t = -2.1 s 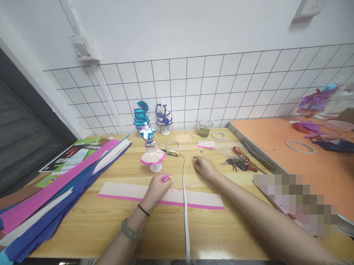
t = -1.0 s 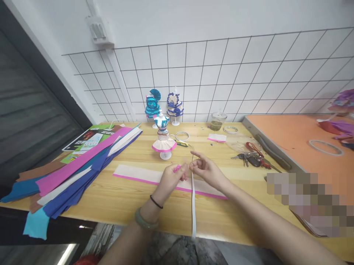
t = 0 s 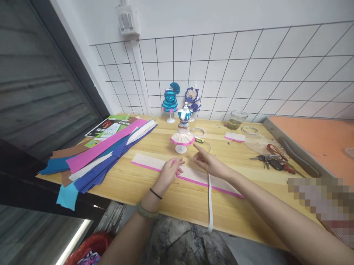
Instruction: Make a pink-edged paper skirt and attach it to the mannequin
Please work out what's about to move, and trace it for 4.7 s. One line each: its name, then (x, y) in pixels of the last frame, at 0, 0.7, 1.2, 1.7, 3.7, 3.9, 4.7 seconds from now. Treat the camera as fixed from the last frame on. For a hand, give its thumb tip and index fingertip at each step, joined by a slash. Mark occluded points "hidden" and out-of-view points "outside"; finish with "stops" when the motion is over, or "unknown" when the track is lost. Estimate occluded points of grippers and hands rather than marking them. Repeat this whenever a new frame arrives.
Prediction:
narrow white tape strip: (210, 196) (210, 196) (210, 196) (210, 196) (206, 191) (211, 188) hidden
bunch of pink paper scraps: (174, 163) (182, 164) (175, 163) hidden hidden hidden hidden
right hand: (197, 159)/(193, 143) (189, 164)/(191, 148) (189, 157)/(194, 144) (190, 157)/(194, 143) (209, 145)/(211, 147) (214, 141)/(214, 144) (208, 144)/(206, 146)

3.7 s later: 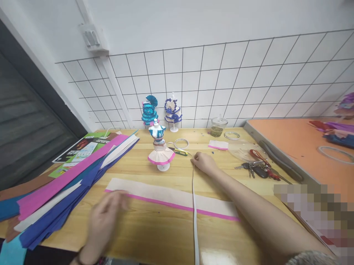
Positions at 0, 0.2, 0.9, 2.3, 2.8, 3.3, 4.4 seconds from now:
yellow and black thread snips: (180, 152) (180, 152) (181, 156) (206, 172) (210, 163) (193, 159) (186, 153)
narrow white tape strip: (195, 213) (200, 209) hidden (201, 208) (200, 209) (198, 207) (198, 211)
left hand: (117, 197)/(121, 200) (180, 186)/(184, 190) unknown
right hand: (193, 158)/(196, 160) (198, 154)/(198, 157) (191, 159)/(189, 161) (205, 171)/(203, 172) (211, 167)/(210, 165) (197, 163)/(194, 158) (186, 156)/(188, 155)

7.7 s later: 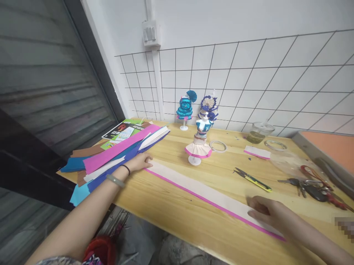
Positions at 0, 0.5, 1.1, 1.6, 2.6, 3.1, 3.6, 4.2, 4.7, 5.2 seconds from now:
long cream paper strip with pink edge: (202, 191) (204, 187) (237, 186) (246, 180) (243, 181) (242, 182) (254, 189) (261, 193) (256, 188) (252, 181)
small mannequin with pink-edged skirt: (200, 140) (200, 140) (200, 140) (200, 140) (200, 140) (200, 140) (200, 140) (200, 140) (200, 138) (208, 136)
left hand: (153, 165)/(153, 161) (155, 161)/(152, 159) (181, 162)/(179, 152) (183, 160)/(177, 150) (183, 163)/(176, 152) (181, 168)/(174, 157) (194, 171)/(190, 158) (203, 155)/(197, 137) (208, 141)/(204, 133) (215, 140)/(209, 130)

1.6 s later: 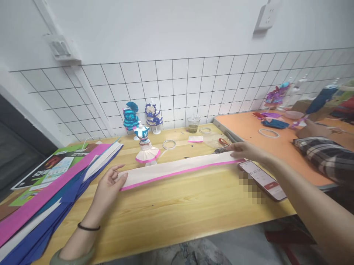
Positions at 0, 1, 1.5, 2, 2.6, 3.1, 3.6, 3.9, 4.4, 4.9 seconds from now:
small mannequin with pink-edged skirt: (145, 146) (145, 146) (145, 146) (145, 146) (145, 146) (145, 145) (151, 141) (155, 144) stops
left hand: (130, 173)/(126, 165) (132, 176)/(127, 167) (131, 182)/(126, 173) (143, 179)/(140, 167) (145, 161)/(138, 146) (151, 146)/(148, 139) (156, 143)/(151, 136) (161, 146)/(151, 133) stops

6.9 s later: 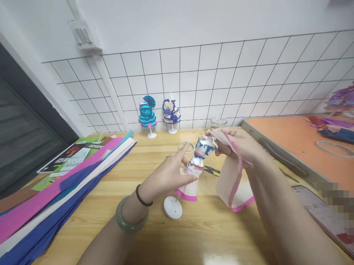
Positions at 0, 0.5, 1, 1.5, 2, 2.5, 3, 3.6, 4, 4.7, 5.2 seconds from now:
long cream paper strip with pink edge: (231, 180) (222, 179) (212, 192) (213, 187) (215, 187) (215, 186) (215, 187) (214, 186) (214, 187) (212, 188) (208, 189)
small mannequin with pink-edged skirt: (193, 170) (184, 153) (180, 153) (181, 152) (181, 152) (183, 151) (182, 151) (183, 151) (182, 151) stops
left hand: (198, 178)/(192, 144) (184, 158)/(173, 137) (182, 158)/(174, 137) (181, 157)/(174, 134) (182, 156)/(173, 134) (182, 158)/(174, 134) (183, 157)/(174, 134) (182, 158)/(177, 135) (184, 152)/(186, 143) (183, 152)/(186, 144) (181, 153)/(183, 145)
right hand: (210, 133)/(206, 138) (201, 136)/(204, 145) (187, 155)/(190, 164) (188, 151)/(189, 157) (189, 150)/(193, 155) (189, 149)/(192, 155) (189, 150)/(191, 155) (189, 150)/(193, 154) (189, 151)/(192, 154) (188, 152)/(192, 157) (186, 156)/(193, 153)

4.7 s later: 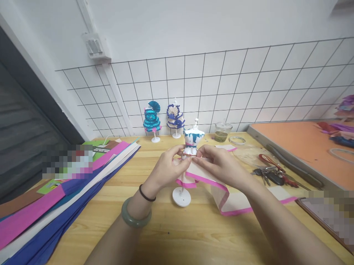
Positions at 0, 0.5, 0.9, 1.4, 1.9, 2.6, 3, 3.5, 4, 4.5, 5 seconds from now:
left hand: (190, 158)/(192, 150) (188, 159)/(189, 150) (186, 155)/(185, 147) (186, 155)/(186, 148) (188, 155)/(188, 148) (188, 153)/(195, 153) (190, 155)/(189, 148) (189, 156)/(189, 151) (189, 152)/(195, 154) (190, 155)/(190, 149) (186, 154)/(187, 140)
right hand: (195, 158)/(199, 162) (193, 162)/(199, 159) (193, 160)/(193, 165) (193, 160)/(188, 162) (193, 158)/(195, 162) (194, 156)/(198, 162) (193, 157)/(197, 163) stops

